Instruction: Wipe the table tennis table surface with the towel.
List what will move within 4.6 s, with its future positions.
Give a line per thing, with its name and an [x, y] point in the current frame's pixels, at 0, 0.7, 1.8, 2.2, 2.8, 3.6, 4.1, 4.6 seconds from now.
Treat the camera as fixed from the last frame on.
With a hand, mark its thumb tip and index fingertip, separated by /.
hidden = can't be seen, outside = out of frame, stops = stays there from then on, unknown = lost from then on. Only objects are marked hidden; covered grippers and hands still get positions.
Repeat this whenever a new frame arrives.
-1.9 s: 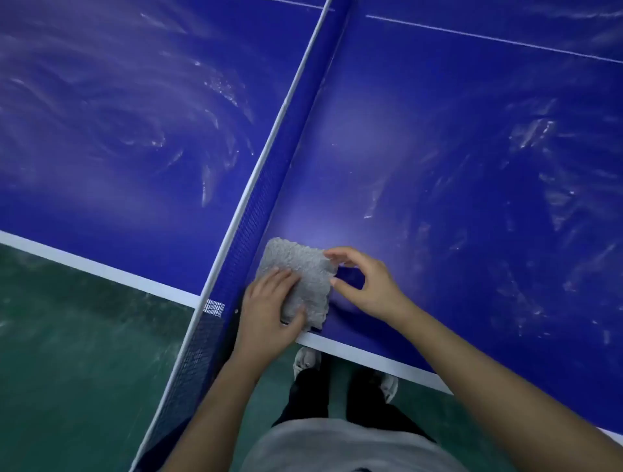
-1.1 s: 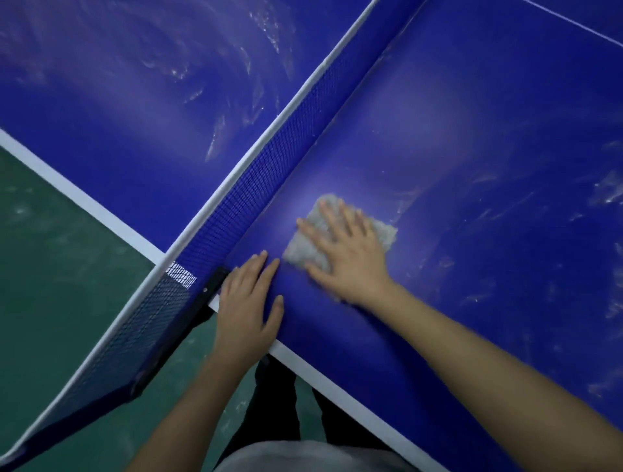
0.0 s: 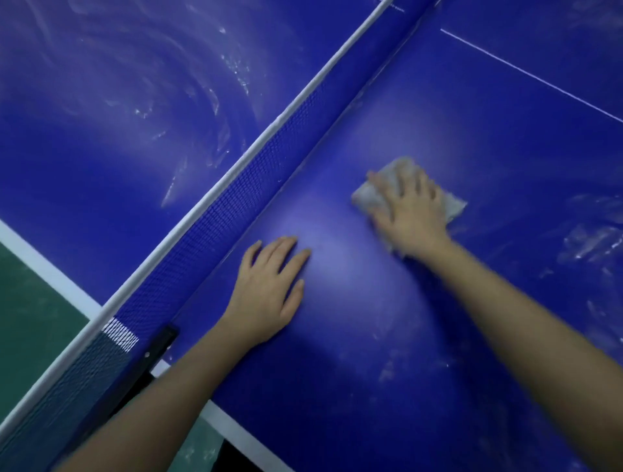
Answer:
gray folded towel: [407, 202] [543, 182] outside outside [590, 255] [520, 370] [443, 421] outside
left hand: [299, 277]/[301, 256] [385, 193]/[389, 168] [382, 192]/[385, 170] [379, 193]/[384, 169] [386, 192]/[385, 166] stops
right hand: [372, 202]/[370, 171] [506, 159]/[544, 140] outside outside [549, 237]/[567, 217] [478, 334]/[511, 316] [412, 385]/[430, 367] [415, 467]/[470, 467]

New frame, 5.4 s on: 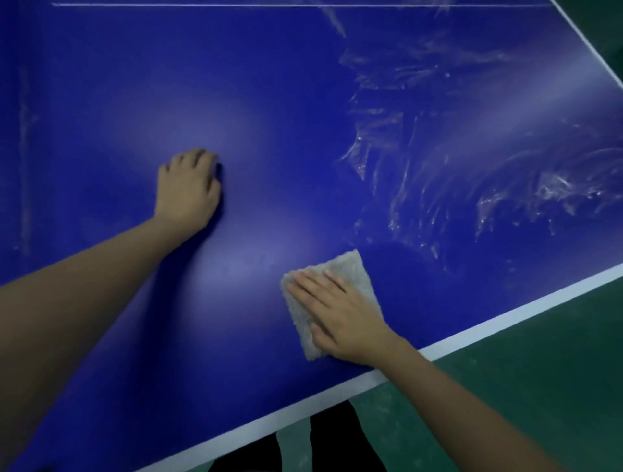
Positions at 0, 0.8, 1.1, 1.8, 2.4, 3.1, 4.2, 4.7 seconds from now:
gray folded towel: [332, 304] [402, 145] [371, 120] [362, 66] [309, 39] [418, 65] [429, 183] [415, 268]
left hand: [209, 175]/[208, 159] [270, 145]/[266, 128] [274, 143]/[265, 133] [275, 138]/[263, 132] [274, 139]/[262, 134] [276, 138]/[262, 131] [272, 146]/[265, 121] [335, 206]/[328, 180]
right hand: [311, 320]/[293, 281] [383, 134]/[386, 113] [352, 125]/[344, 100] [340, 56]/[349, 39] [291, 38]/[288, 14] [401, 62]/[407, 44] [406, 189]/[406, 156] [390, 278]/[376, 256]

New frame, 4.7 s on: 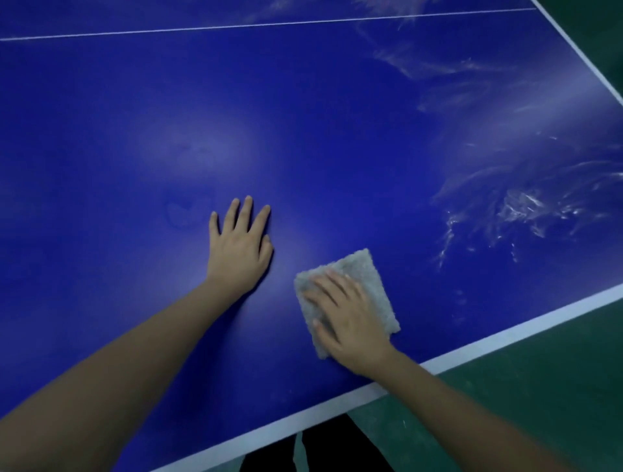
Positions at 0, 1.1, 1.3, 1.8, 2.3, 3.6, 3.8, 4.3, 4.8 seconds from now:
gray folded towel: [346, 303] [341, 334] [408, 280] [441, 190] [450, 123] [392, 42] [364, 41] [397, 41] [427, 83]
left hand: [264, 235]/[261, 206] [263, 236]/[261, 207] [273, 241]/[275, 210] [322, 169]/[314, 147] [321, 135]/[307, 118] [329, 126]/[308, 121] stops
right hand: [315, 315]/[306, 289] [313, 348]/[303, 308] [380, 283]/[376, 249] [419, 193]/[414, 167] [433, 116]/[435, 97] [373, 38]/[370, 21] [343, 42]/[332, 29] [376, 35]/[373, 20] [408, 88]/[394, 73]

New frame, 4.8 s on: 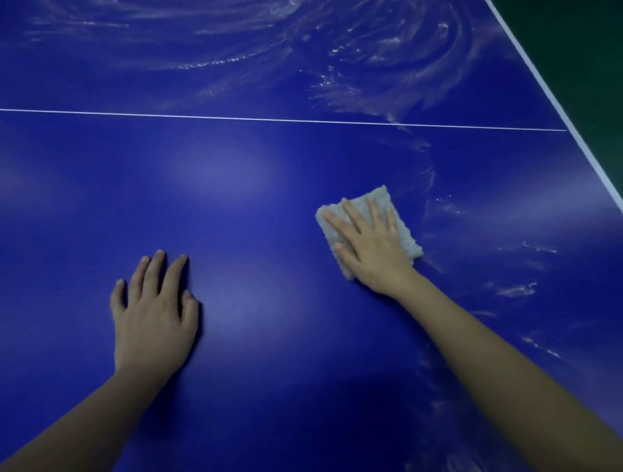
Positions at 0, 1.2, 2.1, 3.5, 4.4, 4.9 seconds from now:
gray folded towel: [369, 234] [452, 441] outside outside outside [357, 449]
left hand: [186, 292]/[178, 261] [200, 344]/[203, 297] outside outside outside outside/[235, 446]
right hand: [337, 239]/[329, 208] [408, 430]/[424, 361] outside outside outside outside/[321, 402]

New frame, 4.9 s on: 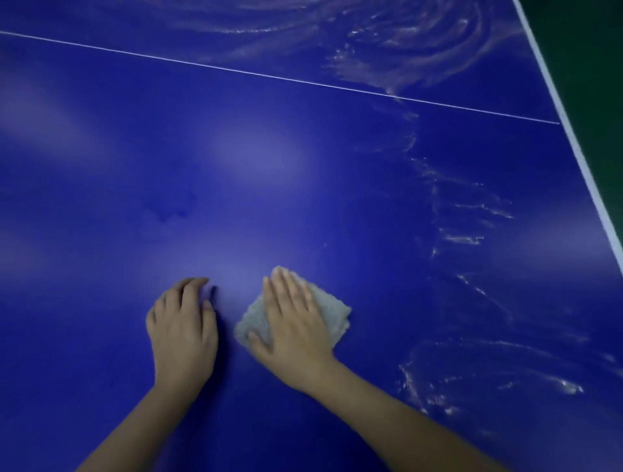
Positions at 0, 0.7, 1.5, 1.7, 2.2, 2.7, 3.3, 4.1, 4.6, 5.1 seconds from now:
gray folded towel: [294, 319] [344, 211] [374, 115] [448, 125] [387, 252] [473, 211] [438, 357] [358, 445] outside outside
left hand: [203, 304]/[203, 286] [286, 224]/[281, 211] [287, 225]/[283, 209] [287, 226]/[282, 209] [288, 225]/[280, 207] [286, 225]/[281, 204] [286, 226]/[282, 203] [233, 313]/[252, 293] [188, 328]/[212, 305] [255, 356]/[276, 332]
right hand: [255, 329]/[275, 284] [317, 220]/[313, 181] [349, 96]/[373, 86] [428, 102]/[451, 100] [359, 264]/[361, 227] [443, 204]/[448, 184] [399, 361]/[408, 313] [312, 427]/[341, 372] outside/[182, 446] outside/[500, 465]

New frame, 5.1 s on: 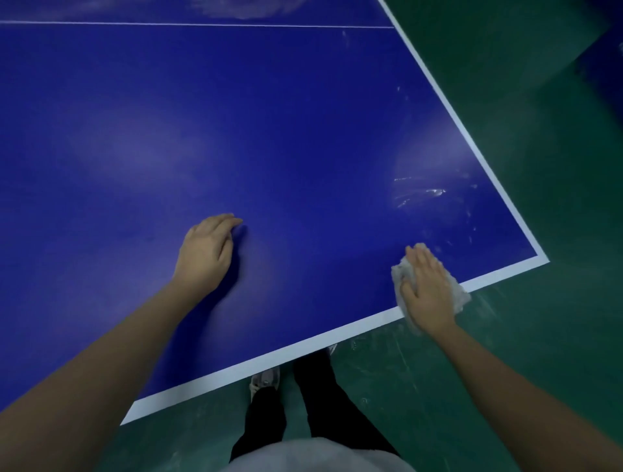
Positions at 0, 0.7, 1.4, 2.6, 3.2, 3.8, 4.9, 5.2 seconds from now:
gray folded towel: [428, 290] [413, 212] [405, 195] [471, 220] [473, 259] [506, 232] [416, 83] [406, 97]
left hand: [224, 236]/[234, 223] [338, 186]/[327, 169] [351, 175]/[330, 166] [344, 177]/[331, 160] [346, 176]/[334, 160] [387, 178]/[368, 167] [410, 169]/[383, 181] [401, 159]/[376, 174]
right hand: [400, 270]/[410, 246] [393, 210]/[384, 187] [393, 211]/[373, 186] [446, 218]/[440, 194] [450, 262]/[436, 238] [500, 248]/[474, 226] [404, 86]/[390, 68] [401, 108]/[380, 95]

